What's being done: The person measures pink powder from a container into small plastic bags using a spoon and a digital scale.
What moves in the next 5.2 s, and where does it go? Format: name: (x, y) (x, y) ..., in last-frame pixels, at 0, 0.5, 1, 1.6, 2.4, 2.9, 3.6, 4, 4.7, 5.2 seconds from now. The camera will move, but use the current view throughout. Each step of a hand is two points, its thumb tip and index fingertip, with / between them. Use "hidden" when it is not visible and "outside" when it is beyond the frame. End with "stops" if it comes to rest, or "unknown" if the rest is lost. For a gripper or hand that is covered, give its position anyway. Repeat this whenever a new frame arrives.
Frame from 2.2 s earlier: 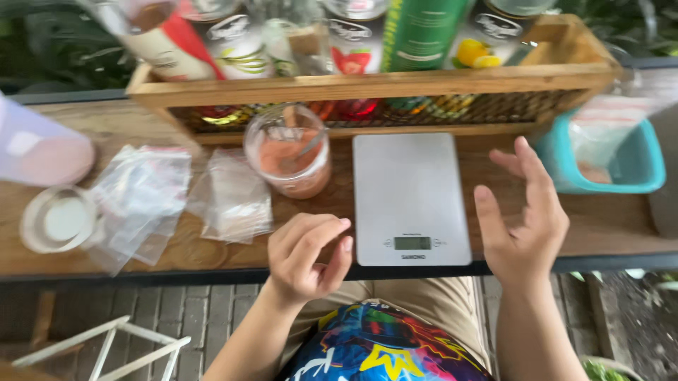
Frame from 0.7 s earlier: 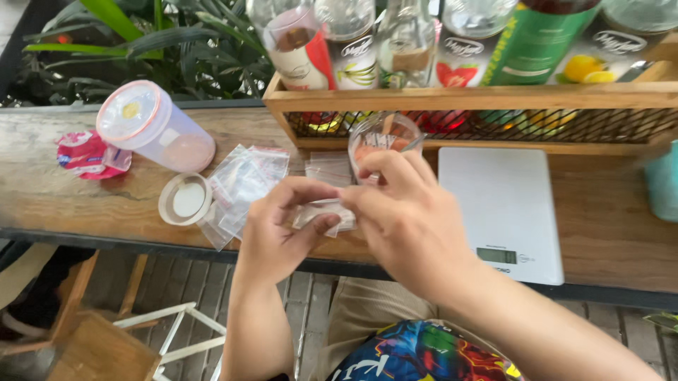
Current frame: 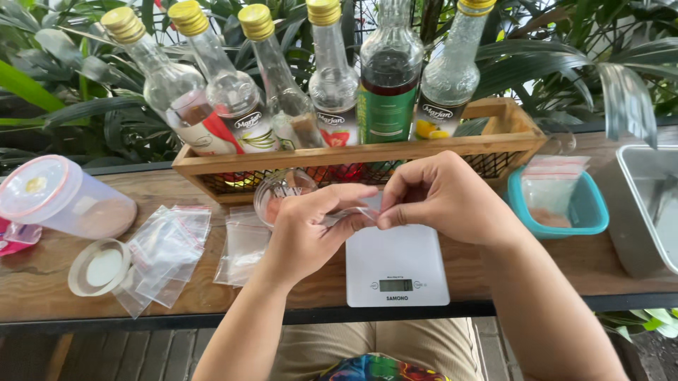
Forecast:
small clear zip bag with red seal line: (358, 213) (374, 209) (385, 205) (391, 212) (379, 218) (383, 229) (390, 245) (383, 225) (372, 213) (396, 204)
left hand: (378, 216)/(376, 192) (390, 200)/(385, 199) (398, 201)/(385, 198) (394, 220)/(407, 183) (390, 218)/(399, 197) (382, 212)/(398, 196) (374, 213)/(403, 212) (369, 213)/(394, 190) (388, 224)/(389, 189) (326, 188)/(368, 200)
right hand: (379, 222)/(381, 212) (394, 207)/(394, 199) (402, 199)/(403, 198) (401, 205)/(404, 218) (412, 204)/(406, 220) (409, 202)/(400, 215) (403, 206)/(401, 220) (400, 210)/(405, 191) (391, 207)/(389, 207) (418, 189)/(413, 200)

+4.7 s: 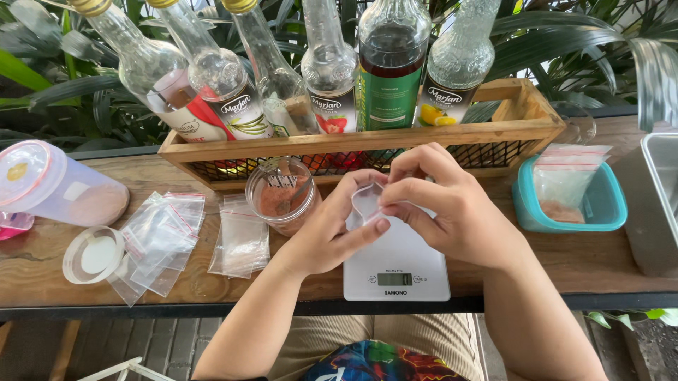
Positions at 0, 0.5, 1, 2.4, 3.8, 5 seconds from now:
small clear zip bag with red seal line: (368, 207) (394, 200) (392, 204) (350, 280) (287, 266) (275, 278)
small metal spoon: (284, 175) (284, 175) (284, 175) (284, 175) hidden (294, 188)
left hand: (384, 221)/(387, 181) (314, 185)/(362, 195) (265, 174)/(250, 188) (346, 262)/(365, 262) (288, 268)/(315, 241) (251, 272)/(308, 243)
right hand: (387, 204)/(385, 203) (418, 184)/(412, 197) (411, 189)/(408, 197) (382, 241)/(358, 257) (271, 206)/(286, 204) (307, 177)/(304, 175)

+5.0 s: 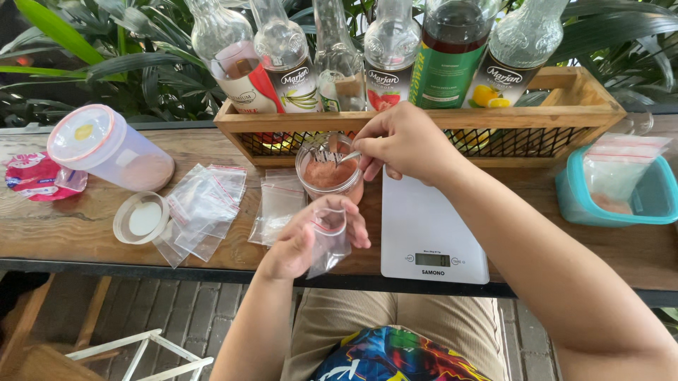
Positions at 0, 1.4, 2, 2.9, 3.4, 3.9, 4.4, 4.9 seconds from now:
small clear zip bag with red seal line: (328, 240) (327, 216) (327, 212) (318, 235) (315, 240) (321, 225) (328, 217) (324, 210)
small metal spoon: (347, 158) (350, 150) (330, 184) (344, 161) (348, 154) (357, 135) (355, 154) (335, 166)
left hand: (309, 231)/(358, 212) (298, 183)/(358, 181) (300, 197)/(359, 185) (305, 224)/(352, 212) (294, 234)/(348, 219) (293, 208)/(358, 201) (298, 189)/(364, 187) (289, 186)/(353, 178)
right hand: (362, 148)/(355, 147) (367, 122)/(367, 132) (379, 141)/(342, 173) (337, 161)/(341, 167) (367, 135)/(358, 143) (379, 104)/(375, 118) (376, 120)/(375, 131) (373, 131)/(356, 146)

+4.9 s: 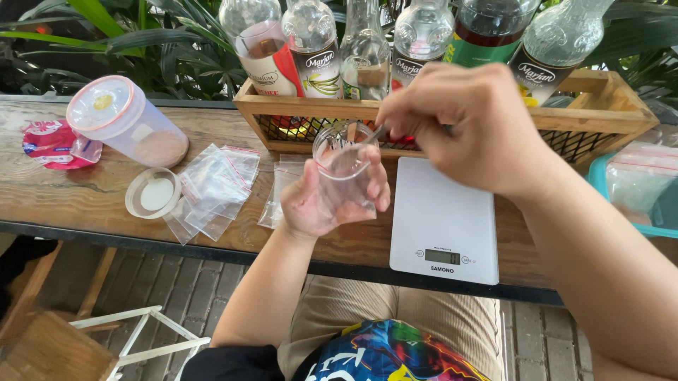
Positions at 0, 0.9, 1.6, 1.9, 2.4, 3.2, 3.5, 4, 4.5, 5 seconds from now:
small clear zip bag with red seal line: (345, 190) (395, 140) (476, 133) (487, 148) (457, 206) (458, 192) (471, 180) stops
left hand: (311, 164)/(375, 161) (336, 122)/(438, 53) (477, 174)/(474, 133) (478, 174)/(460, 161) (443, 201)/(448, 176) (444, 192)/(435, 135) (437, 211)/(428, 174) (402, 234)/(387, 180) (401, 232)/(386, 178) (410, 241)/(395, 184)
right hand: (402, 113)/(385, 127) (405, 197)/(397, 152) (479, 164)/(488, 151) (492, 158)/(496, 152) (467, 217)/(471, 208) (472, 203)/(487, 177) (568, 169)/(562, 184) (591, 194)/(565, 192) (584, 191)/(561, 190) (476, 179)/(481, 159)

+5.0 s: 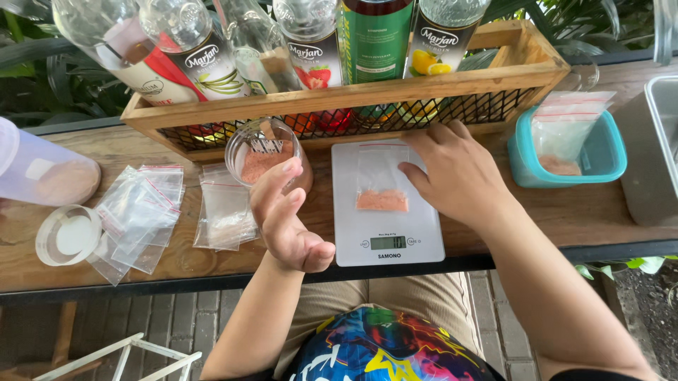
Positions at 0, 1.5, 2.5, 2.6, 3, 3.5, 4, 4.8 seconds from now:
small clear zip bag with red seal line: (382, 178) (348, 200) (244, 265) (239, 262) (230, 247) (239, 228) (259, 224) (275, 221)
small metal spoon: hidden (264, 151) (253, 149) (256, 149) (263, 150) (271, 152) (252, 176) (277, 190)
left hand: (331, 255)/(304, 195) (362, 192)/(375, 198) (191, 290)/(281, 237) (170, 292)/(274, 225) (160, 252)/(257, 211) (174, 240)/(261, 192) (202, 215)/(294, 190) (228, 212)/(302, 197)
right hand: (407, 163)/(409, 140) (383, 163)/(376, 189) (259, 145)/(274, 151) (272, 152)/(280, 147) (274, 146)/(279, 149) (276, 140)/(278, 142) (276, 124)/(224, 156) (287, 174)/(279, 190)

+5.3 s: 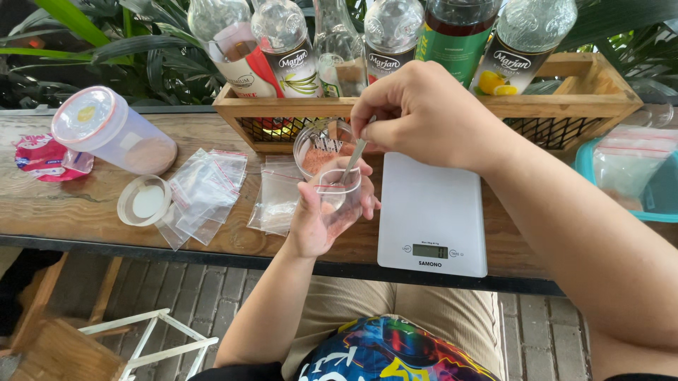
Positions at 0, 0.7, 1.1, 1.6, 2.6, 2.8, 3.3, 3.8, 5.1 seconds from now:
small clear zip bag with red seal line: (338, 201) (317, 232) (321, 242) (450, 179) (439, 198) (440, 191) (449, 184) (449, 184) (458, 163)
small metal spoon: (353, 163) (345, 119) (340, 145) (348, 141) stops
left hand: (302, 187)/(369, 174) (278, 219)/(349, 206) (265, 238)/(356, 218) (435, 170)/(473, 141) (425, 200)/(429, 162) (425, 202)/(421, 154) (383, 175)/(387, 138) (429, 200)/(394, 154) (446, 163)/(440, 156)
right hand: (377, 135)/(361, 144) (372, 93)/(361, 98) (367, 131)/(367, 131) (457, 182)/(463, 177) (456, 205)/(462, 204) (449, 204)/(460, 191) (526, 157)/(522, 153) (489, 173)/(513, 152) (464, 162)/(475, 149)

